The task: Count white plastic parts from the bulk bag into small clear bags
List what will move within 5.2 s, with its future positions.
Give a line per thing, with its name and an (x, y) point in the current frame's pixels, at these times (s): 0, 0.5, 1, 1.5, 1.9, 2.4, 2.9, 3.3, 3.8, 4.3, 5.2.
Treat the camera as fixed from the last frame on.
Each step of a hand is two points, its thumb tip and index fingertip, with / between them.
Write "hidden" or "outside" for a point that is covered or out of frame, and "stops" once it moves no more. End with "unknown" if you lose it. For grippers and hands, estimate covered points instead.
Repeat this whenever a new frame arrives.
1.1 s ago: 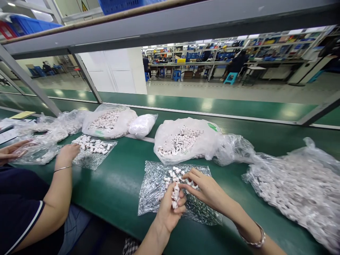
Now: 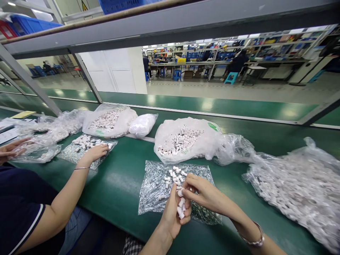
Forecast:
left hand: (177, 181)/(189, 194) (179, 184)/(188, 196) (178, 184)/(189, 192) (179, 185)/(190, 191) (178, 184)/(188, 187) (178, 185)/(188, 187) (193, 192)/(208, 204) (181, 176)/(189, 179) (145, 161)/(156, 169) (90, 130)/(87, 135) (154, 164)/(164, 176)
right hand: (184, 189)/(187, 193) (186, 200)/(188, 202) (185, 191)/(188, 191) (186, 192)/(186, 193) (188, 196)/(191, 200) (185, 203)/(188, 204) (188, 171)/(188, 174) (182, 139)/(183, 138) (185, 134)/(186, 137) (187, 131)/(184, 136) (179, 141)/(181, 146)

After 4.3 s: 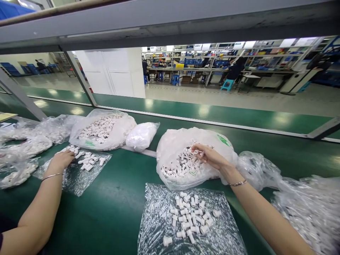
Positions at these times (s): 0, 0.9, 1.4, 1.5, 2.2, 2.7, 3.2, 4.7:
left hand: (75, 144)/(69, 153) (157, 196)/(171, 217) (107, 152)/(112, 168) (101, 151)/(105, 164) outside/(195, 252) (118, 173)/(119, 185) (101, 158)/(98, 167) (148, 220)/(147, 228)
right hand: (195, 147)/(191, 152) (186, 159)/(188, 165) (185, 168)/(185, 171) (184, 185)/(184, 188) (182, 159)/(183, 157) (184, 162)/(186, 163) (198, 145)/(191, 152) (188, 211)/(188, 206)

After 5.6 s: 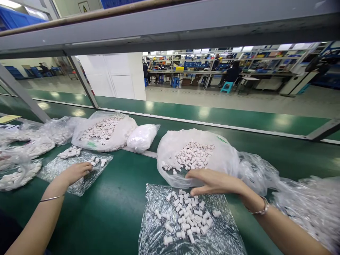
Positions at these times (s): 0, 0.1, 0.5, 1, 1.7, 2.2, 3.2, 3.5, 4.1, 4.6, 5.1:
left hand: (90, 171)/(95, 174) (105, 180)/(110, 181) (135, 196)/(135, 206) (103, 168)/(108, 175) (130, 179)/(135, 183) (149, 201)/(138, 207) (92, 174)/(79, 188) (85, 163)/(92, 172) (95, 152)/(104, 157) (152, 216)/(148, 222) (93, 158)/(100, 166)
right hand: (191, 185)/(188, 180) (192, 172)/(190, 172) (189, 157)/(188, 155) (191, 145)/(190, 145) (186, 150)/(189, 153) (196, 142)/(190, 148) (194, 149)/(196, 154) (192, 153)/(193, 153) (193, 214)/(191, 210) (189, 184)/(190, 189) (186, 158)/(188, 162)

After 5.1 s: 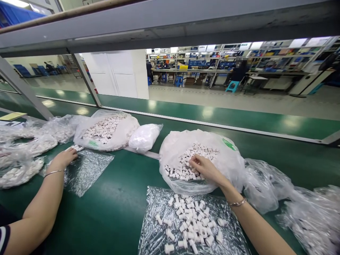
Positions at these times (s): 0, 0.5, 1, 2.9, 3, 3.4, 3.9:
left hand: (93, 158)/(100, 167) outside (166, 222)/(162, 215) (91, 155)/(81, 165) (94, 156)/(84, 166) (133, 198)/(130, 202) (126, 199)/(123, 208)
right hand: (190, 161)/(191, 165) (184, 167)/(187, 170) (193, 171)/(194, 172) (178, 226)/(180, 221) unknown

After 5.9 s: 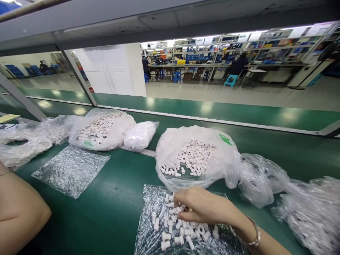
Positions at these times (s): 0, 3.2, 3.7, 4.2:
right hand: (180, 215)/(180, 212) (190, 168)/(190, 171) (198, 186)/(199, 188) (222, 234)/(215, 224)

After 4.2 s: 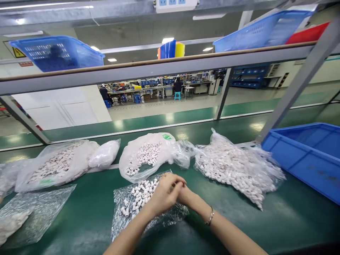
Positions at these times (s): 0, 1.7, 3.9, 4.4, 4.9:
crumpled clear plastic bag: (183, 153) (182, 170) (53, 220) (95, 248) (63, 219)
left hand: (180, 183)/(185, 183) (161, 165)/(163, 160) (60, 248)/(72, 246) (75, 217)/(77, 209) (69, 215)/(77, 214)
right hand: (164, 187)/(161, 184) (186, 178)/(175, 173) unknown

